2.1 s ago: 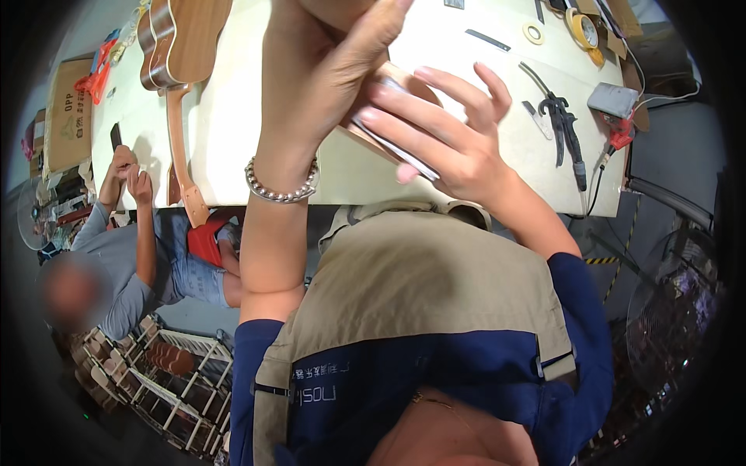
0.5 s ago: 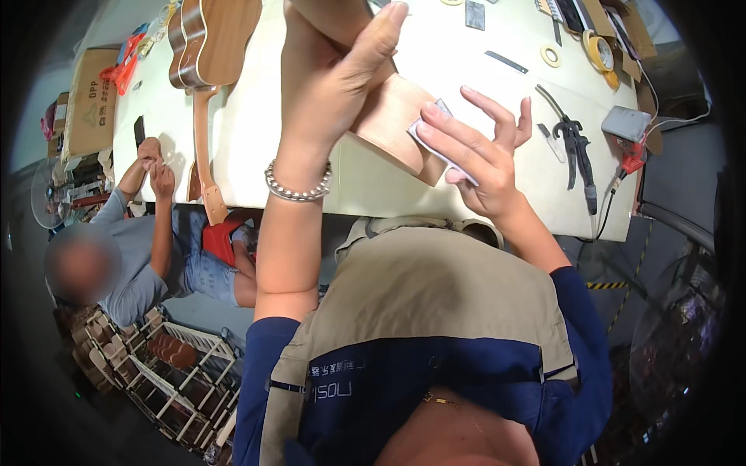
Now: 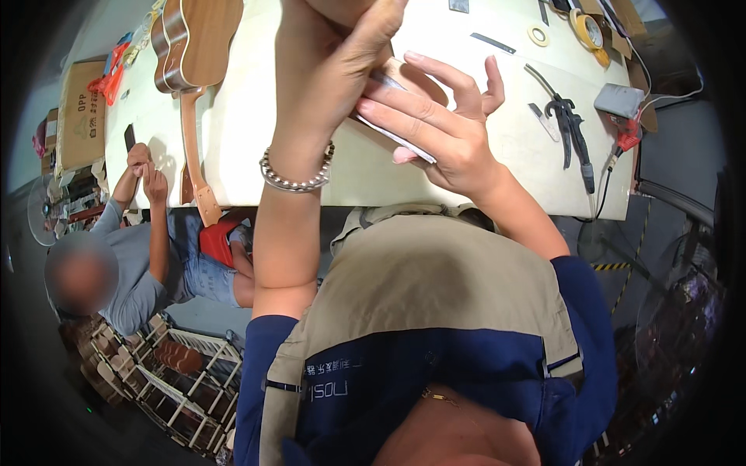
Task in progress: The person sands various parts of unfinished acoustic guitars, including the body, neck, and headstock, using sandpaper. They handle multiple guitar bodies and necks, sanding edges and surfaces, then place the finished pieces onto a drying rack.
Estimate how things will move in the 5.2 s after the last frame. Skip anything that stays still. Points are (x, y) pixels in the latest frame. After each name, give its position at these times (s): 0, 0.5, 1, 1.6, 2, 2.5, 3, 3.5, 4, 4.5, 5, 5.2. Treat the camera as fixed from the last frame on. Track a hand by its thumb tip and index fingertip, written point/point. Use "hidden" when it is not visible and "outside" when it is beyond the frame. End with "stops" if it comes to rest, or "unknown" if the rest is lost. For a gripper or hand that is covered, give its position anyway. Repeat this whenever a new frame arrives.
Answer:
unfinished wooden ukulele with dark fretboard: (390, 87) (370, 96) (373, 99) (367, 89) (388, 100) (373, 99) (407, 91) (315, 121) (324, 137) (320, 141) (328, 139) (327, 141)
folded gray sandpaper: (394, 119) (458, 137) (420, 131) (382, 104) (518, 79) stops
left hand: (394, 5)/outside outside (339, 6)/outside (336, 1)/outside (353, 0)/outside (243, 44)/outside (380, 31)/(387, 3) (200, 127)/(207, 104) (201, 172)/(209, 149) (196, 183)/(205, 160) (195, 188)/(203, 170) (195, 184)/(203, 173)
right hand: (398, 164)/(381, 112) (438, 156)/(425, 116) (421, 142)/(404, 109) (398, 149)/(379, 107) (453, 90)/(484, 41) (406, 92)/(399, 67) (416, 109)/(437, 50) (471, 110)/(449, 101) (481, 105)/(438, 87) (488, 106)/(436, 81) (506, 106)/(440, 67) (483, 112)/(441, 62)

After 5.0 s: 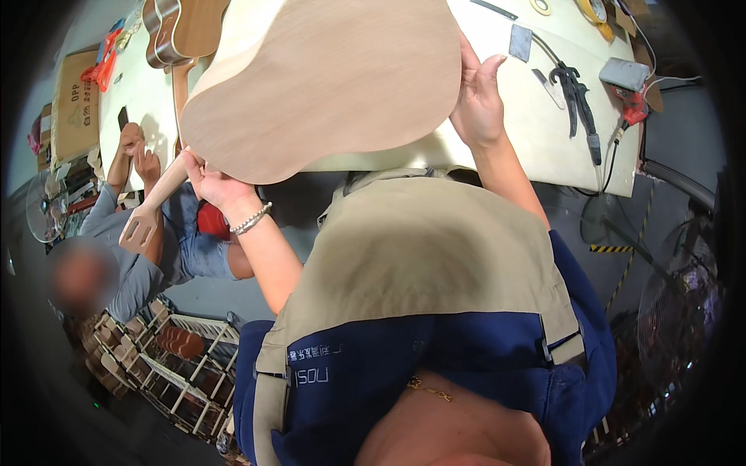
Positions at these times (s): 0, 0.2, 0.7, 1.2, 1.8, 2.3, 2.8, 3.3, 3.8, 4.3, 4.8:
unfinished wooden ukulele with dark fretboard: (321, 93) (319, 94) (310, 79) (307, 62) (300, 76) (297, 78) (321, 107) (343, 101) (372, 82) (297, 98) (293, 98)
left hand: (184, 156)/(193, 138) (185, 152)/(192, 140) (178, 149)/(187, 132) (182, 155)/(191, 128) (159, 158)/(172, 123) (150, 155)/(165, 111) (139, 180)/(160, 98) (211, 94)/(181, 71) (270, 68)/(213, 45) (217, 76)/(159, 57) (148, 91)/(113, 91)
right hand: (510, 54)/(438, 19) (485, 56)/(439, 13) (430, 91)/(459, 18) (511, 97)/(459, 19) (516, 69)/(468, 25) (501, 70)/(464, 37) (478, 86)/(464, 72) (472, 82)/(465, 58) (480, 84)/(469, 67) unknown

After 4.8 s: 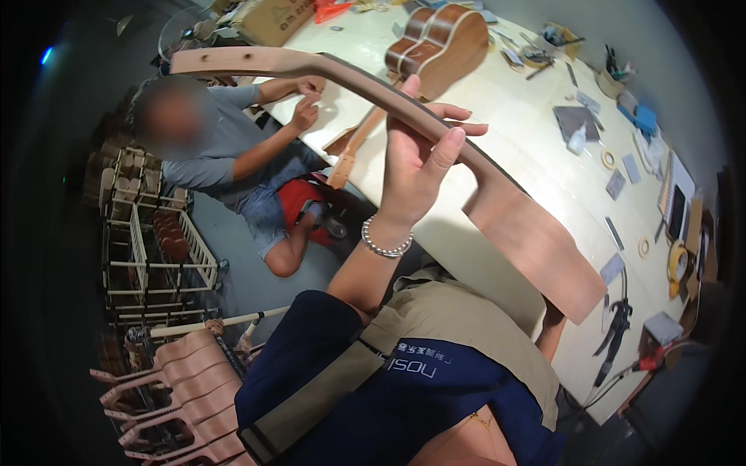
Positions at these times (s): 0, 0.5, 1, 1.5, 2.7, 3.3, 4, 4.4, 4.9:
unfinished wooden ukulele with dark fretboard: (513, 227) (524, 234) (523, 242) (534, 248) (542, 258) (533, 295) (510, 252) (492, 235) (499, 236)
folded gray sandpaper: (611, 269) (611, 269) (611, 269) hidden hidden (614, 267) (468, 180) (447, 180) (442, 175)
left hand: (457, 133)/(411, 79) (425, 103)/(399, 68) (361, 85)/(400, 76) (397, 100)/(388, 63) (349, 83)/(372, 78) (413, 168)/(424, 173) (428, 156)/(427, 153) stops

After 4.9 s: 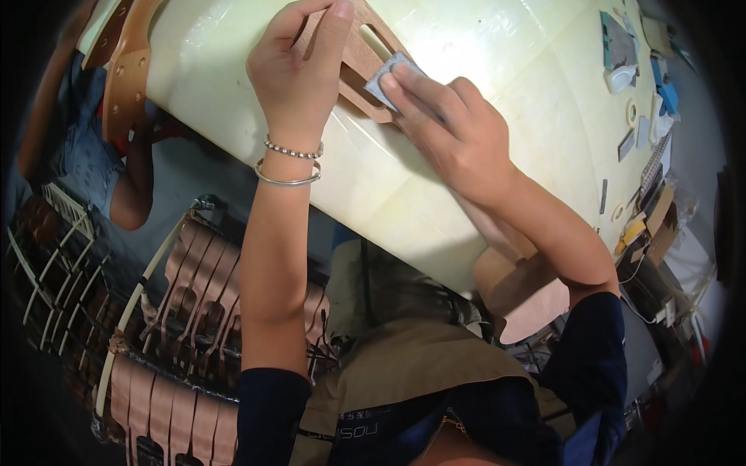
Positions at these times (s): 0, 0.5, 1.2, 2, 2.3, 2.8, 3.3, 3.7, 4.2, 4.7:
unfinished wooden ukulele with dark fretboard: (513, 266) (515, 268) (524, 279) (524, 275) (524, 271) (530, 273) (536, 272) (535, 269) (535, 270) (535, 278)
folded gray sandpaper: (396, 84) (392, 96) (418, 133) (433, 90) (434, 98) (406, 72) (434, 90) (402, 62) (409, 85) (416, 108)
left hand: (341, 9)/(333, 4) (343, 7)/(335, 2) (343, 8)/(340, 5) (346, 8)/(340, 8) (345, 11)/(342, 10) (351, 8)/(346, 12) (351, 9)/(349, 13) (352, 12)/(345, 10) stops
right hand: (430, 127)/(401, 89) (431, 127)/(394, 90) (438, 145)/(410, 110) (433, 152)/(413, 104) (441, 141)/(414, 118) (424, 118)/(398, 93) (428, 124)/(405, 96) (418, 116)/(391, 89) (426, 119)/(399, 92) (424, 126)/(402, 96)

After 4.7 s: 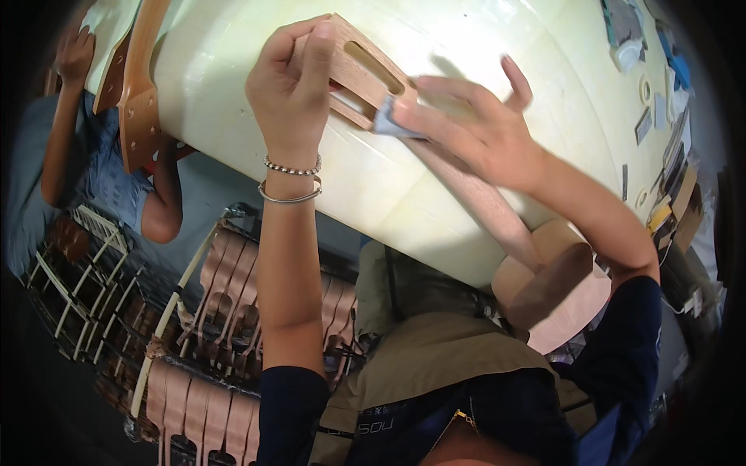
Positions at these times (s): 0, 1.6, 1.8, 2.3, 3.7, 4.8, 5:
unfinished wooden ukulele with dark fretboard: (542, 277) (539, 269) (536, 301) (518, 309) (570, 305) (559, 311) outside
folded gray sandpaper: (396, 119) (604, 38) stops
left hand: (323, 27)/(324, 23) (317, 5)/(315, 14) outside unknown
right hand: (423, 127)/(393, 103) (595, 304)/(582, 281) (587, 311)/(576, 285) (570, 293)/(557, 266) (571, 279)/(555, 248) (563, 245)/(533, 212) (544, 195)/(492, 165)

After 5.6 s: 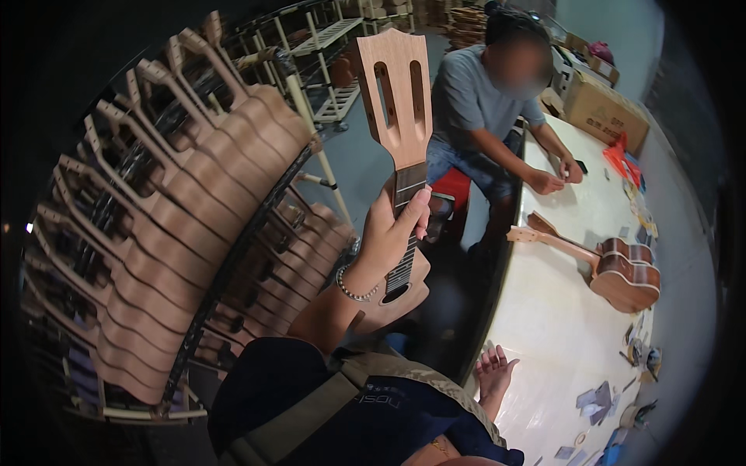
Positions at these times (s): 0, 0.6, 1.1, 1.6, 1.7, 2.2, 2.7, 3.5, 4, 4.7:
unfinished wooden ukulele with dark fretboard: (394, 280) (341, 310) (332, 340) (290, 366) (290, 377) (257, 385) (243, 383) hidden hidden hidden
unfinished wooden ukulele with brown fretboard: hidden hidden hidden hidden hidden hidden hidden (244, 386) (286, 381) (514, 337)
left hand: (423, 192)/(425, 191) (391, 256)/(336, 189) (310, 295)/(291, 287) (266, 367)/(257, 364) (265, 384)/(260, 384) (239, 386)/(228, 385) (216, 368)/(213, 369) (224, 375)/(222, 377) (280, 355)/(282, 361) (411, 163)/(415, 182)
right hand: (520, 357)/(498, 347) (502, 319)/(481, 317) (482, 293)/(468, 296) (468, 314)/(456, 318) (463, 313)/(453, 316) (387, 344)/(385, 344) (382, 379)/(383, 378) (364, 385)/(368, 385) (398, 361)/(397, 362) (546, 400)/(543, 384)

